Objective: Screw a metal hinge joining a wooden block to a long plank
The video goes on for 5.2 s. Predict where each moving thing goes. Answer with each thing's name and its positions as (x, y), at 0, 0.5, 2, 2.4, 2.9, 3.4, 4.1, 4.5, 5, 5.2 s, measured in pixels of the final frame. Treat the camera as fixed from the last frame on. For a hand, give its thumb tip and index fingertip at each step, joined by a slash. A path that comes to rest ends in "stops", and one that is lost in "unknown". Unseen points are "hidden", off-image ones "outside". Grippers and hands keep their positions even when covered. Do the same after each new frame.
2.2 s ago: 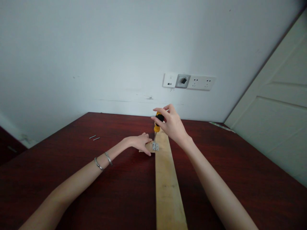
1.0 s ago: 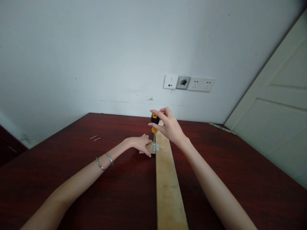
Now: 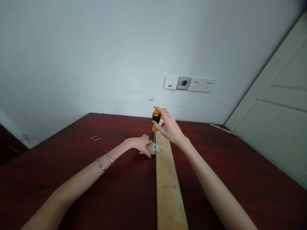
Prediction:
yellow and black screwdriver: (155, 128) (156, 128) (156, 129) (155, 128) (156, 125) (161, 119) (165, 116) (171, 114) stops
silver screw: hidden hidden hidden hidden hidden (152, 140) (155, 139) (153, 136) (111, 127) (105, 130)
left hand: (152, 159)/(152, 145) (152, 159)/(153, 146) (151, 159)/(153, 141) (151, 159)/(153, 141) (151, 159)/(152, 142) (151, 143)/(152, 138) (155, 142)/(154, 141) (152, 136)/(152, 137) (110, 129)/(110, 131) (92, 136)/(86, 136)
right hand: (155, 122)/(153, 108) (155, 123)/(152, 109) (153, 122)/(154, 110) (152, 122)/(152, 110) (157, 119)/(157, 104) (164, 113)/(168, 97) (170, 110)/(175, 93) (177, 107)/(184, 88) stops

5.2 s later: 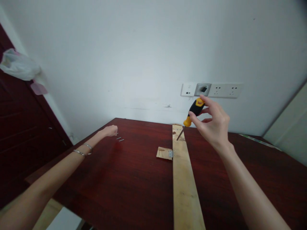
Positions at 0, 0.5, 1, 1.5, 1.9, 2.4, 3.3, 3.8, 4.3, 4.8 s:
yellow and black screwdriver: (188, 121) (188, 122) (191, 120) (187, 123) (178, 129) (174, 131) (173, 133) stops
silver screw: (129, 132) (119, 136) (110, 140) (114, 139) stops
left hand: (118, 136)/(114, 136) (112, 138)/(113, 138) (113, 141)/(116, 138) (161, 157)/(164, 140) (168, 163)/(170, 147) (167, 162)/(168, 150) stops
right hand: (193, 113)/(200, 95) (194, 114)/(200, 96) (196, 113)/(203, 94) (189, 117)/(192, 100) (179, 122)/(180, 108) (175, 125)/(175, 112) (173, 127)/(173, 114) (172, 127)/(172, 115) (170, 129)/(172, 117) (171, 129)/(172, 117)

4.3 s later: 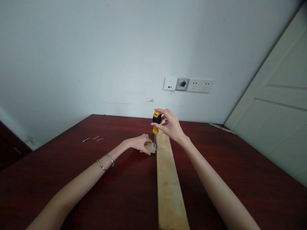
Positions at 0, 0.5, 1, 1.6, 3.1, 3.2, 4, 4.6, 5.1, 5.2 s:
right hand: (153, 124)/(154, 111) (153, 124)/(155, 111) (155, 124)/(154, 113) (155, 124)/(153, 112) (153, 127)/(149, 114) (151, 127)/(149, 115) (154, 122)/(155, 115) (157, 123)/(153, 111) stops

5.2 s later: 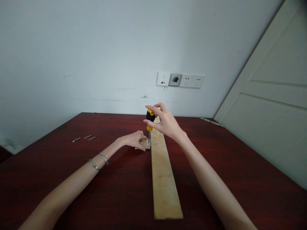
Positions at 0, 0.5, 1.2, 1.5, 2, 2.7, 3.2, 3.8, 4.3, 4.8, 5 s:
yellow and black screwdriver: (150, 127) (150, 127) (150, 126) (150, 127) (150, 126) (150, 126) (151, 125) (155, 119) (157, 118) (165, 116) (163, 120)
silver screw: hidden hidden hidden hidden hidden hidden hidden (147, 137) (149, 139) (146, 136) (132, 129)
left hand: (146, 151)/(147, 141) (146, 151)/(147, 141) (146, 152)/(147, 141) (146, 152)/(147, 141) (146, 152)/(147, 141) (146, 152)/(147, 141) (146, 152)/(147, 141) (147, 143)/(148, 139) (148, 141)/(148, 140) (146, 138)/(146, 137) (132, 131)/(132, 130)
right hand: (147, 120)/(146, 107) (147, 120)/(146, 108) (149, 119)/(147, 105) (146, 121)/(147, 106) (148, 119)/(147, 106) (147, 120)/(146, 107) (151, 117)/(150, 104) (159, 108)/(160, 96) (162, 107)/(164, 94) (167, 102)/(173, 88) (163, 103)/(166, 93)

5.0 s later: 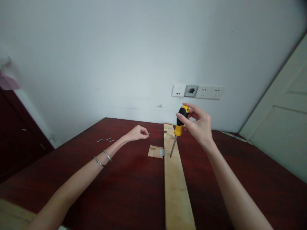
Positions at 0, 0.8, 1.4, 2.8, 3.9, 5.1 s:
yellow and black screwdriver: (178, 130) (126, 154) (111, 155) stops
silver screw: (148, 136) (94, 147) stops
left hand: (148, 138)/(148, 137) (94, 146)/(93, 148) (96, 150)/(95, 151) (139, 152)/(141, 146) (156, 159)/(159, 142) (154, 159)/(157, 142)
right hand: (179, 115)/(182, 105) (118, 144)/(121, 142) (108, 146)/(112, 142) (161, 156)/(156, 145) (167, 154)/(162, 142) (162, 156)/(158, 143)

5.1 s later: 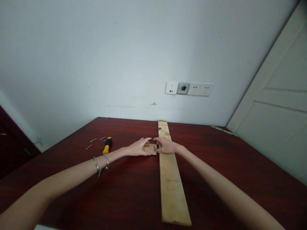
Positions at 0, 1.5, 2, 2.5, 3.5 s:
small wooden block: (150, 149) (100, 132) (83, 140) stops
metal hinge: (156, 148) (130, 139) (120, 140) stops
long wooden plank: (170, 168) (170, 168) (170, 168) (170, 168) (169, 160)
left hand: (149, 155)/(152, 139) (102, 136)/(98, 125) (87, 141)/(80, 135) (88, 142)/(81, 137) (169, 131)/(165, 125)
right hand: (157, 152)/(153, 140) (129, 136)/(130, 138) (120, 137)/(122, 135) (120, 138)/(122, 136) (157, 175)/(161, 153)

